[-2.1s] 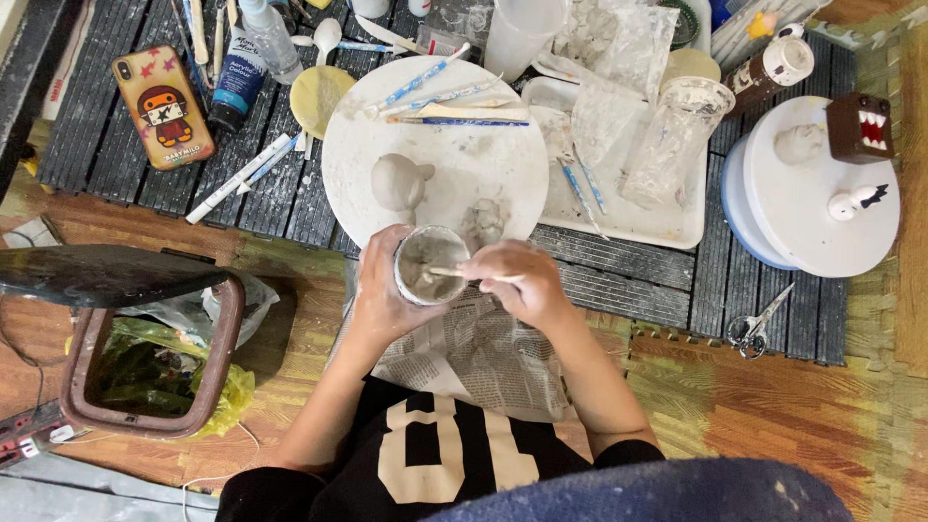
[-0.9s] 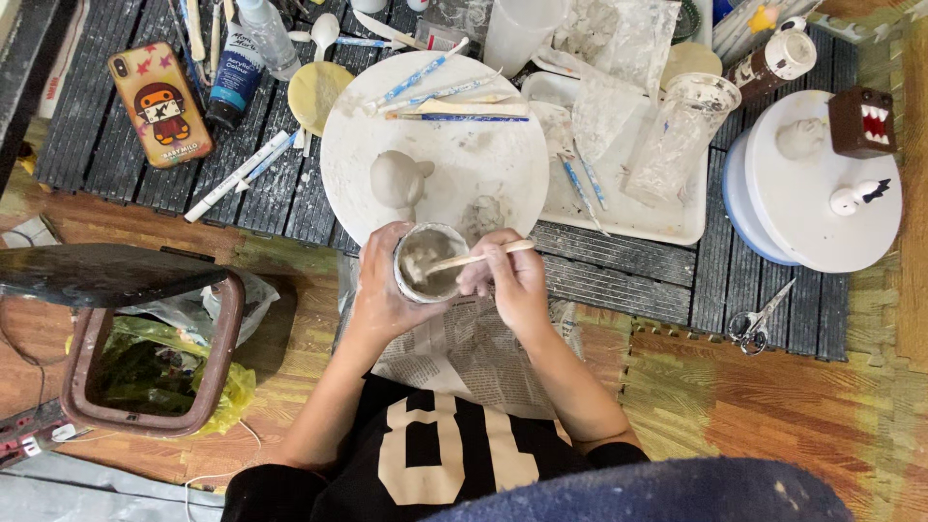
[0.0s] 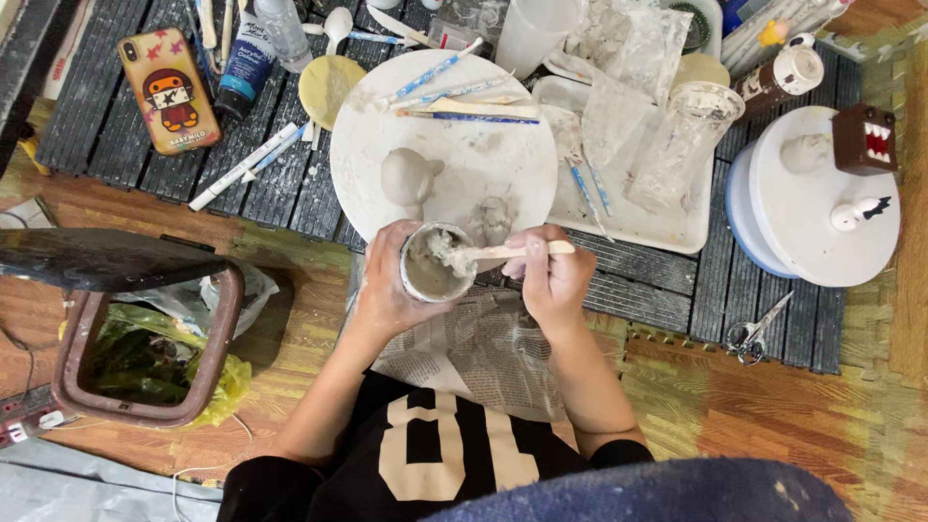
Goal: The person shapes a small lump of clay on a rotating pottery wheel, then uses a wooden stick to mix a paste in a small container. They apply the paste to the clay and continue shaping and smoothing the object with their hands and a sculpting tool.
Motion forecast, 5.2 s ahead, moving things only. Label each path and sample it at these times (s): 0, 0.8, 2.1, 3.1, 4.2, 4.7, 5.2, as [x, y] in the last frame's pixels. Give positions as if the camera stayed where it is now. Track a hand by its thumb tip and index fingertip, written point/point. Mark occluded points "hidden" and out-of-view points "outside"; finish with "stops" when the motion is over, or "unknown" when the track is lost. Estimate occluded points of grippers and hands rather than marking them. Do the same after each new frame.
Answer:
small round tub of clay paste: [438, 262] [436, 262] [439, 261] [440, 262] [340, 249] [289, 190] [290, 189]
flat wooden stirring stick: [508, 252] [448, 259] [488, 253] [492, 258] [543, 217] [545, 220] [528, 234]
left hand: [460, 297]/[418, 224] [459, 298]/[416, 223] [459, 298]/[416, 223] [459, 297]/[417, 224] [393, 272]/[311, 213] [331, 201]/[244, 172] [429, 260]/[414, 231]
right hand: [534, 235]/[515, 243] [480, 269]/[465, 267] [506, 246]/[489, 250] [506, 258]/[494, 263] [580, 215]/[569, 218] [577, 230]/[570, 226] [544, 255]/[544, 256]

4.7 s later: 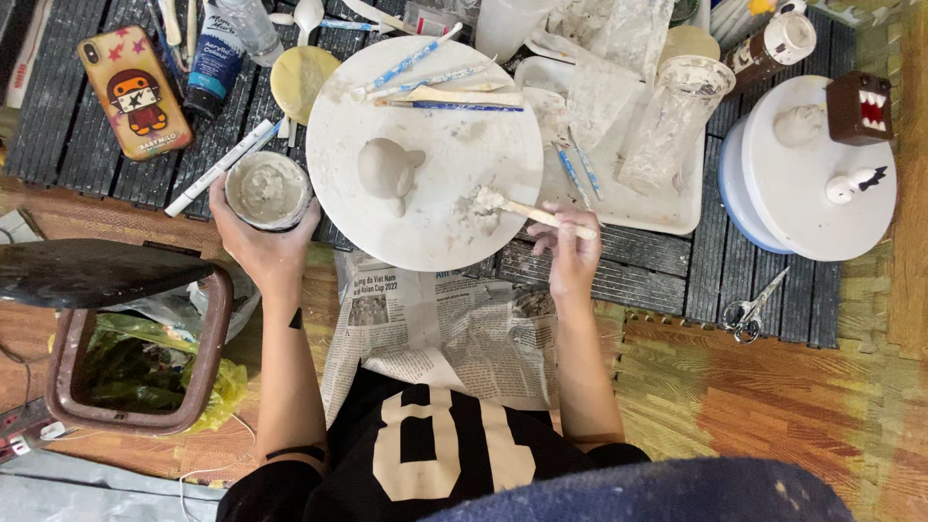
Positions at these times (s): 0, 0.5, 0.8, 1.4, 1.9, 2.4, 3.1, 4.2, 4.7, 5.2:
flat wooden stirring stick: [534, 215] [517, 228] [504, 244] [554, 241] [307, 187] stops
small rough lump of clay: [477, 216] [477, 216] [472, 220] [455, 223] [368, 268] [407, 257] [462, 227] [478, 235] [452, 227] [454, 226]
left hand: [315, 201]/[223, 173] [417, 258]/[399, 229] [488, 237]/[447, 196] [458, 244]/[442, 225] [380, 273]/[368, 255] [390, 275]/[381, 250] [443, 237]/[440, 209] [455, 249]/[436, 221] [429, 233]/[431, 214] [454, 244]/[442, 215]
right hand: [567, 224]/[560, 220] [535, 250]/[534, 250] [525, 264]/[523, 264] [569, 260]/[567, 257] [319, 191]/[319, 175] [437, 258]/[426, 224] [478, 244]/[477, 217] [463, 241]/[466, 222] [463, 240]/[449, 213] [446, 248]/[457, 207]

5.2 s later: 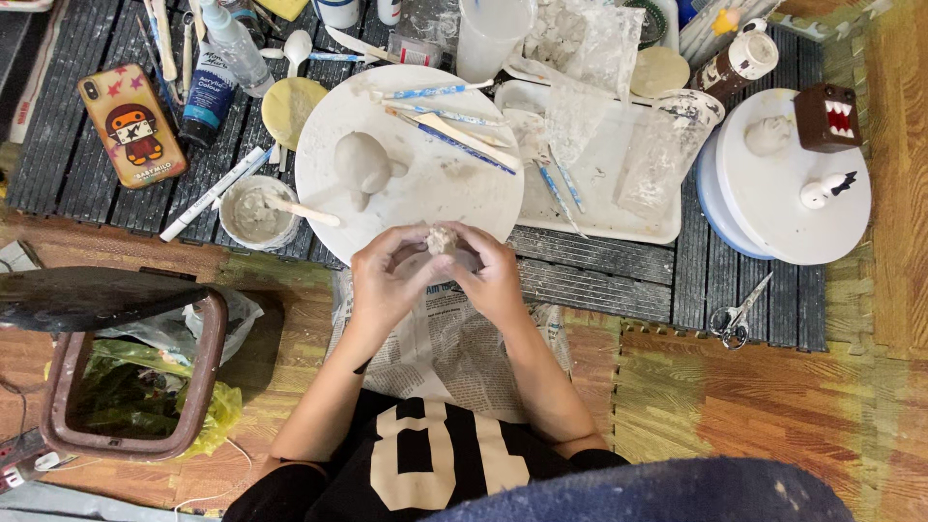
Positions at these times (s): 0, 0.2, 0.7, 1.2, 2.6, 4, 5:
small rough lump of clay: [441, 241] [440, 237] [441, 239] [447, 247] [432, 222] [423, 211] [426, 215]
left hand: [444, 259]/[431, 231] [440, 253]/[434, 221] [434, 244]/[433, 223] [435, 258]/[437, 223] [430, 246]/[411, 204] [413, 223]/[407, 206] [413, 235]/[411, 196]
right hand: [438, 263]/[447, 223] [439, 254]/[449, 222] [446, 251]/[452, 228] [440, 267]/[438, 217] [437, 228]/[427, 205] [429, 223]/[427, 202] [421, 237]/[428, 182]

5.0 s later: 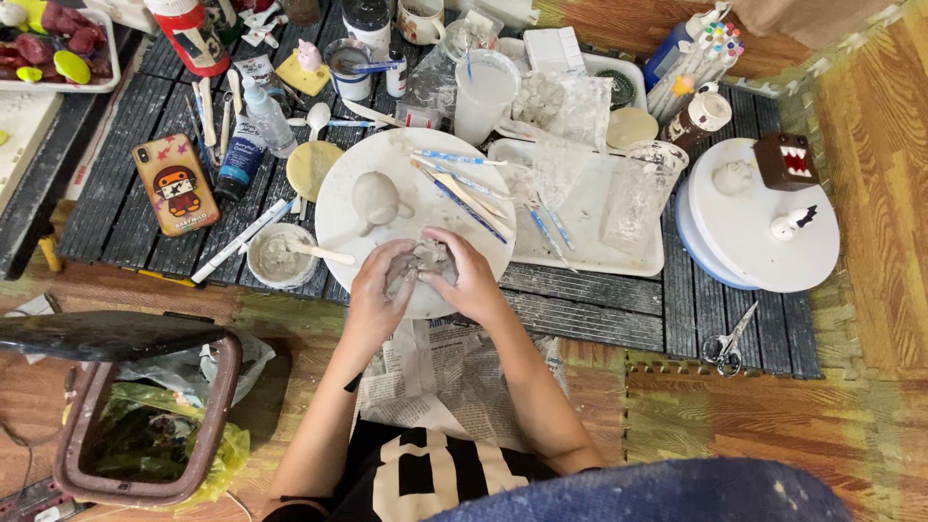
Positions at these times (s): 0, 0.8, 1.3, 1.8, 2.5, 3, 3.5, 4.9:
left hand: [414, 275]/[413, 240] [427, 277]/[423, 241] [423, 272]/[422, 247] [416, 262]/[402, 230] [402, 208]/[369, 159] [402, 226]/[359, 159] [407, 205]/[369, 154] [419, 250]/[419, 234]
right hand: [421, 278]/[428, 230] [431, 281]/[431, 245] [431, 277]/[432, 253] [432, 274]/[438, 240] [429, 267]/[431, 243] [429, 268]/[430, 243] [430, 268]/[432, 243] [440, 248]/[435, 226]

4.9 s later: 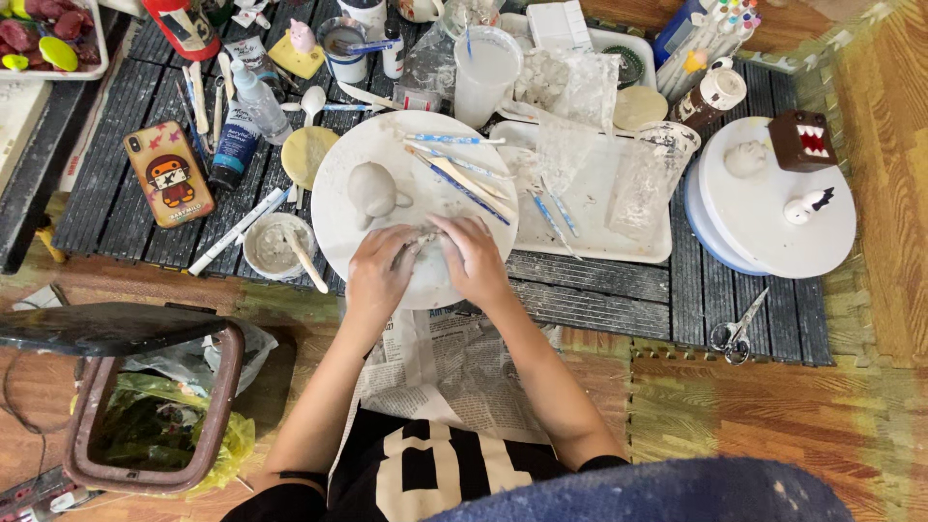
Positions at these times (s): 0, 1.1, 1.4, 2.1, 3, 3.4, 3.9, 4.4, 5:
small rough lump of clay: [425, 236] [424, 244] [428, 243] [442, 260] [437, 267] [447, 259] [456, 246] stops
left hand: [419, 244]/[419, 228] [430, 259]/[422, 259] [430, 260]/[420, 229] [407, 267]/[395, 243] [441, 282]/[433, 252] [441, 270]/[435, 241] [441, 258]/[440, 249] [440, 262]/[438, 239] [438, 267]/[432, 244]
right hand: [441, 241]/[435, 219] [443, 253]/[435, 236] [442, 248]/[444, 226] [436, 274]/[438, 233] [445, 262]/[433, 234] [454, 275]/[451, 244] [458, 254]/[457, 233] [454, 270]/[460, 232] [458, 266]/[477, 237]

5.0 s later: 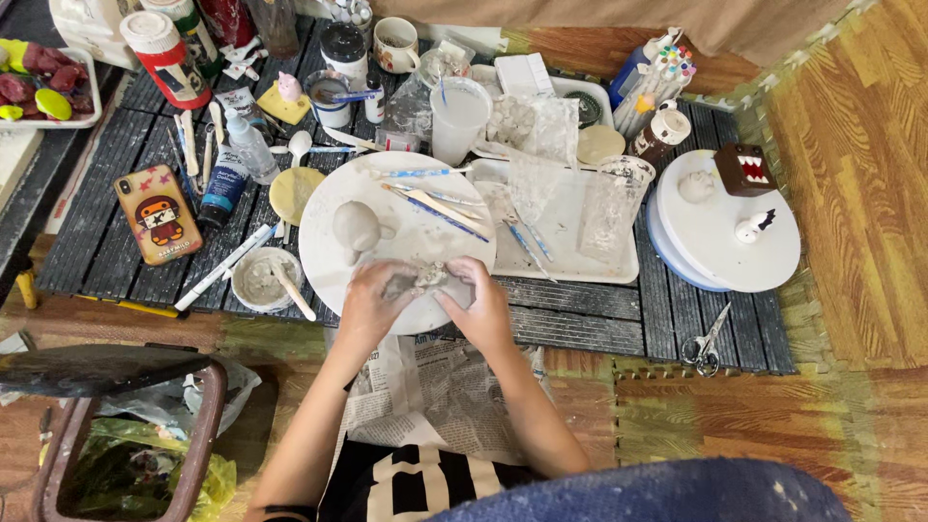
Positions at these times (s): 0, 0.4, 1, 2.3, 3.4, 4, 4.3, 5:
small rough lump of clay: [432, 276] [433, 273] [424, 281] [451, 246] stops
smooth rounded clay figurine: [357, 228] [357, 228] [357, 228] [366, 252] stops
left hand: [418, 293]/[412, 271] [428, 292]/[427, 261] [426, 296]/[418, 272] [350, 264]/[336, 224] [365, 263]/[349, 227] stops
right hand: [437, 291]/[453, 262] [434, 284]/[441, 259] [435, 286]/[434, 273] [424, 275]/[421, 253] [401, 272]/[390, 254] [408, 266]/[408, 233] [413, 266]/[407, 235] [385, 281]/[400, 236]

